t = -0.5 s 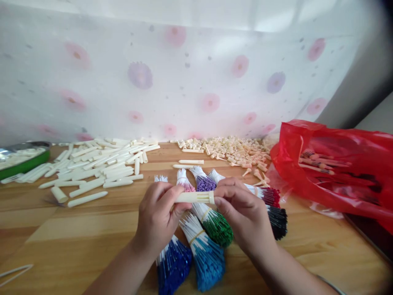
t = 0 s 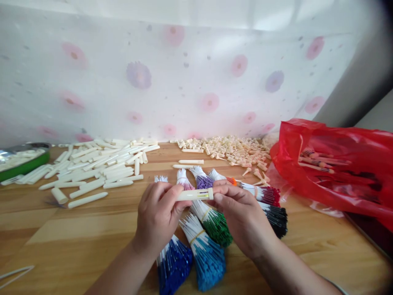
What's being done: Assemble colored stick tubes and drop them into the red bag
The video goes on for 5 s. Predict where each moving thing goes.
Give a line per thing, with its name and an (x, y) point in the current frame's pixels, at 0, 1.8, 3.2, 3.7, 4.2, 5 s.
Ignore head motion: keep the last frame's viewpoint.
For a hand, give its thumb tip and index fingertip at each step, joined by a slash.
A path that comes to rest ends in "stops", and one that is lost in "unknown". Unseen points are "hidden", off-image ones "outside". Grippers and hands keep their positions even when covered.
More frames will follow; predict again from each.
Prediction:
cream slotted pen tube: (193, 195) (186, 203) (179, 190) (179, 196) (191, 221) (196, 204)
pink-tipped refill stick: hidden hidden (200, 194) (211, 202) (247, 252) (205, 205)
left hand: (188, 200)/(184, 190) (177, 197)/(180, 196) (195, 200)/(196, 206) (197, 203)/(195, 209) (205, 215)/(195, 222) (192, 208)/(196, 202)
right hand: (215, 195)/(213, 195) (183, 184)/(185, 179) (207, 192)/(201, 187) (230, 196)/(230, 199) (245, 268)/(254, 254) (220, 209)/(213, 209)

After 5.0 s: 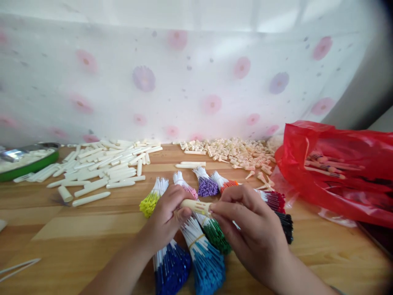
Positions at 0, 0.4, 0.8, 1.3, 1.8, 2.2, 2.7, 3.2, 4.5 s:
cream slotted pen tube: (195, 206) (195, 205) (193, 199) (192, 193) (196, 208) (219, 212) (218, 204) (218, 206) (193, 198)
left hand: (191, 211)/(195, 204) (193, 210)/(191, 205) (193, 204)/(189, 197) (188, 196)/(187, 199) (185, 202)/(187, 202) (208, 208)/(215, 195) (212, 210)/(210, 200) (212, 211)/(208, 203) (205, 207)/(202, 211)
right hand: (219, 213)/(211, 212) (217, 207)/(213, 211) (212, 198)/(211, 202) (226, 179)/(218, 178) (210, 182)/(214, 180) (212, 184)/(214, 180) (221, 184)/(224, 183) (208, 179)/(210, 176) (202, 199)/(205, 197)

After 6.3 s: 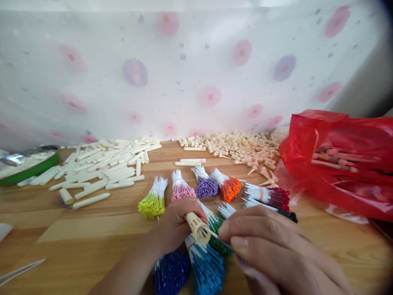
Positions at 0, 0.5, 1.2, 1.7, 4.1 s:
cream slotted pen tube: (197, 227) (196, 206) (196, 200) (196, 199) (240, 194)
purple-tipped refill stick: hidden (207, 209) (203, 201) (203, 199) hidden
left hand: (208, 219)/(206, 229) (197, 215)/(202, 199) (198, 206)/(192, 199) (195, 200)/(191, 199) (230, 195)/(230, 196)

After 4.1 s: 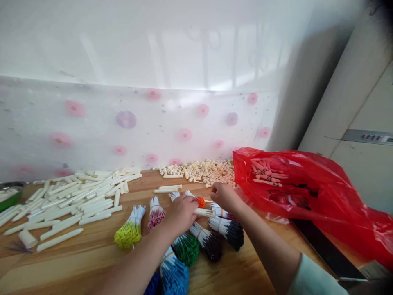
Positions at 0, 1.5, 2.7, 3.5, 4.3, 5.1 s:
cream slotted pen tube: (203, 212) (165, 236) (169, 225) (169, 220) (169, 217) (172, 221)
orange-tipped refill stick: (209, 201) (190, 238) (172, 224) (174, 219) hidden hidden
left hand: (196, 214)/(197, 215) (173, 228)/(171, 237) (168, 228)/(171, 229) (171, 228)/(166, 226) (169, 221)/(168, 219) (169, 224)/(169, 218)
right hand: (209, 194)/(210, 196) (195, 252)/(194, 245) (184, 225)/(176, 225) (182, 218)/(178, 223) (233, 205)/(232, 206) (235, 206)/(238, 206)

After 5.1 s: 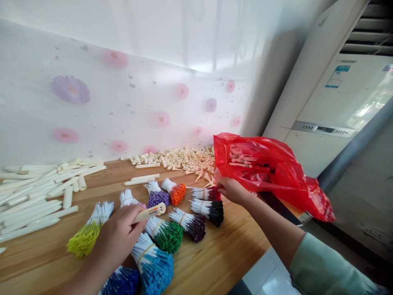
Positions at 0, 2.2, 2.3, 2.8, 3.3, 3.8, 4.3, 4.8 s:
cream slotted pen tube: (149, 213) (144, 231) (145, 231) (146, 222) (144, 216) (143, 210) (143, 209) (154, 211)
red-tipped refill stick: hidden (156, 225) (156, 226) (151, 217) (147, 215) (149, 210) hidden hidden
left hand: (146, 217)/(146, 210) (152, 221)/(152, 229) (152, 221)/(152, 231) (150, 225)/(153, 219) (141, 221)/(150, 213) (142, 214)/(145, 209) (142, 214)/(141, 209) (150, 215)/(150, 213)
right hand: (215, 189)/(217, 188) (169, 238)/(157, 226) (165, 238)/(148, 230) (166, 222)/(149, 222) (159, 213)/(155, 214) (160, 205)/(156, 210) (156, 205)/(156, 212) (219, 204)/(216, 206)

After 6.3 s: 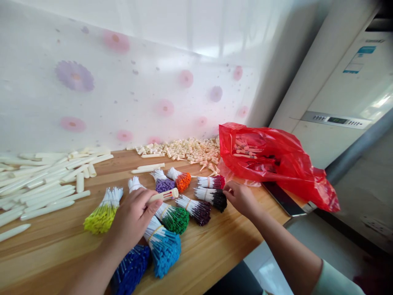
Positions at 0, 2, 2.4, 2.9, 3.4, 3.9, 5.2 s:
cream slotted pen tube: (163, 196) (145, 206) (152, 213) (151, 206) (153, 199) (150, 196) (165, 201)
black-tipped refill stick: (222, 190) (180, 211) (157, 207) (153, 205) (157, 199) (154, 195) hidden
left hand: (161, 200)/(160, 199) (156, 202)/(155, 207) (162, 207)/(159, 212) (160, 205)/(159, 205) (155, 203)/(157, 196) (153, 200)/(150, 194) (165, 204)/(160, 208)
right hand: (225, 192)/(225, 195) (190, 223)/(190, 217) (172, 218)/(157, 210) (165, 210)/(152, 207) (168, 197)/(165, 200) (164, 194)/(160, 199) (200, 208)/(201, 210)

